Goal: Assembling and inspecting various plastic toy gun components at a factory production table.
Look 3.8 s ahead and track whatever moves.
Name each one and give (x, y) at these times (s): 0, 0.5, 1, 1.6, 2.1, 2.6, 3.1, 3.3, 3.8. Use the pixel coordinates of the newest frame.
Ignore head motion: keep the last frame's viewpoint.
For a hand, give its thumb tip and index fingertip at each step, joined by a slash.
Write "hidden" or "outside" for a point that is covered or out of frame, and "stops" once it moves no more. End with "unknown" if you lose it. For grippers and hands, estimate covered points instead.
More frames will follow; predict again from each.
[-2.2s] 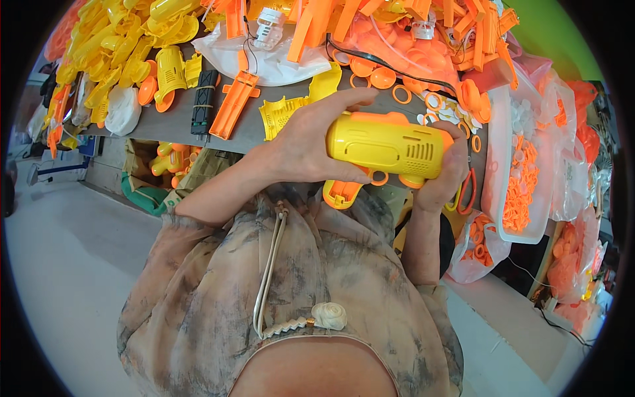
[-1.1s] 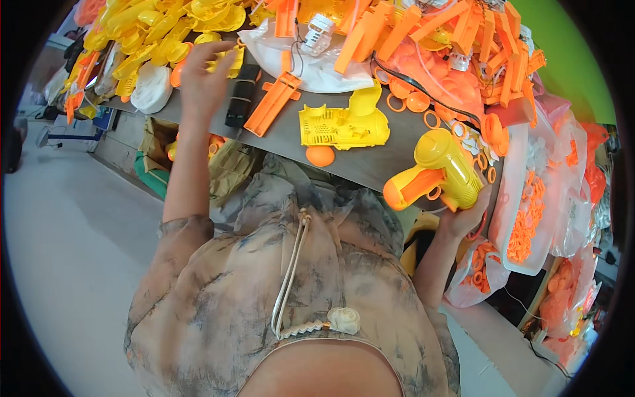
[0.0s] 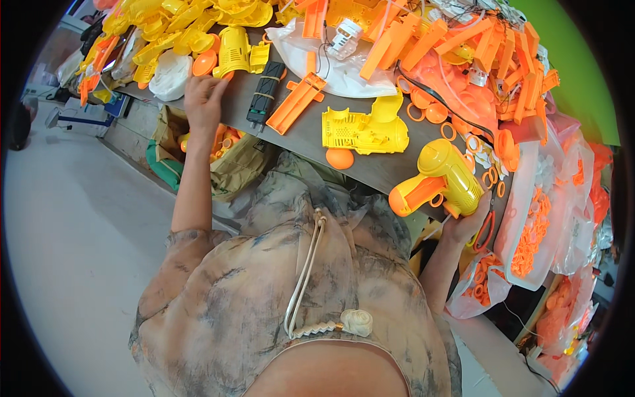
yellow and orange toy gun: (449, 179) (429, 165) (416, 172) (399, 243) (445, 196) (477, 160) (478, 171) stops
orange dome end cap: (224, 74) (360, 129) (378, 146) (347, 219) (397, 179) (467, 132) (470, 140) stops
clear plastic bag: (332, 67) (332, 67) (332, 67) (332, 67) (332, 67) (341, 72) (309, 46) (308, 43) (264, 38)
left hand: (225, 83)/(220, 81) (334, 100)/(347, 105) (379, 114)/(397, 113) (403, 162)/(421, 194) (446, 126)/(453, 152) (291, 31)/(283, 25) (297, 4)/(294, 11) outside outside
right hand: (490, 194)/(476, 176) (484, 185)/(469, 164) (466, 187)/(459, 168) (420, 282)/(454, 242) (499, 214)/(489, 188) (504, 163)/(509, 159) (337, 42)/(323, 19) (336, 41)/(333, 20) (336, 49)/(337, 30)

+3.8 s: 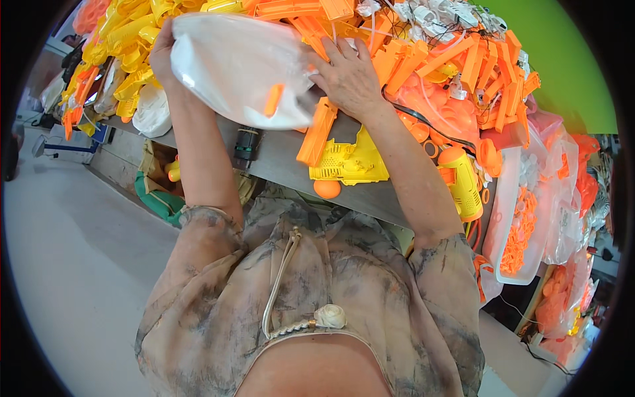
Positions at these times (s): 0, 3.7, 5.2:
yellow and orange toy gun: (460, 185) (460, 185) (427, 213)
orange dome end cap: (451, 156) (451, 156) (401, 200)
clear plastic bag: (243, 69) (578, 179) (559, 221)
orange battery cover strip: hidden (283, 139) (400, 229)
left hand: (168, 25)/(184, 17) (302, 146)/(300, 131) (380, 250)/(398, 229)
right hand: (315, 75)/(315, 55) (577, 225)/(578, 223) (452, 216)/(452, 203)

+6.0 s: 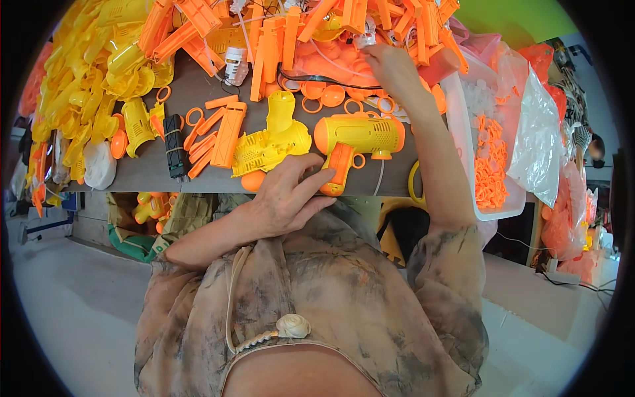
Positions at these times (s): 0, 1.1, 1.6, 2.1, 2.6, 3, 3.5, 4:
yellow and orange toy gun: (359, 136) (346, 140) (345, 136) (352, 140) stops
orange battery cover strip: (339, 165) (339, 165) (337, 166) (322, 168) stops
left hand: (326, 201)/(331, 169) (330, 154)/(333, 121) (330, 154)/(345, 132) (313, 155)/(329, 127) (311, 153)/(324, 124) (312, 153)/(324, 122) (313, 156)/(325, 122) (328, 149)/(334, 120)
right hand: (369, 52)/(369, 49) (362, 129)/(365, 125) (358, 131)/(363, 129) (407, 117)/(407, 106) (410, 137)/(409, 124) (404, 136)/(404, 121) (398, 128)/(406, 125) (410, 123)/(414, 119)

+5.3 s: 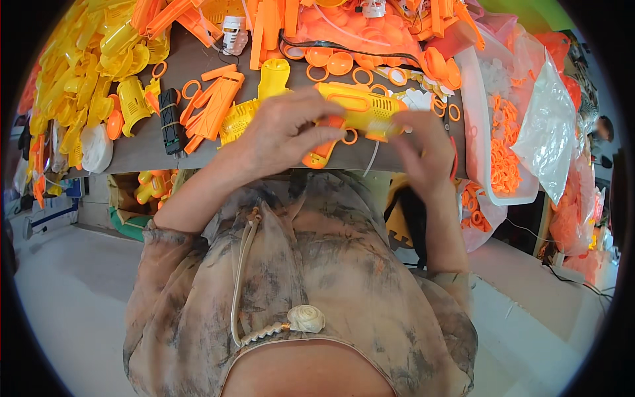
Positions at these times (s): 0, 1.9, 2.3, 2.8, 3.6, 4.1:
yellow and orange toy gun: (357, 109) (347, 110) (348, 109) (350, 110) (367, 128) (366, 107)
oval Bubble label sticker: (369, 122) (350, 107) (351, 108) (346, 108) hidden hidden
left hand: (334, 139)/(341, 123) (310, 128)/(336, 106) (309, 129)/(336, 106) (325, 124)/(342, 94) (263, 77)/(266, 56) (342, 138)/(361, 108)
right hand: (390, 140)/(393, 121) (363, 121)/(369, 94) (367, 132)/(369, 104) (362, 135)/(373, 105) (300, 140)/(283, 118) (407, 59)/(406, 46)

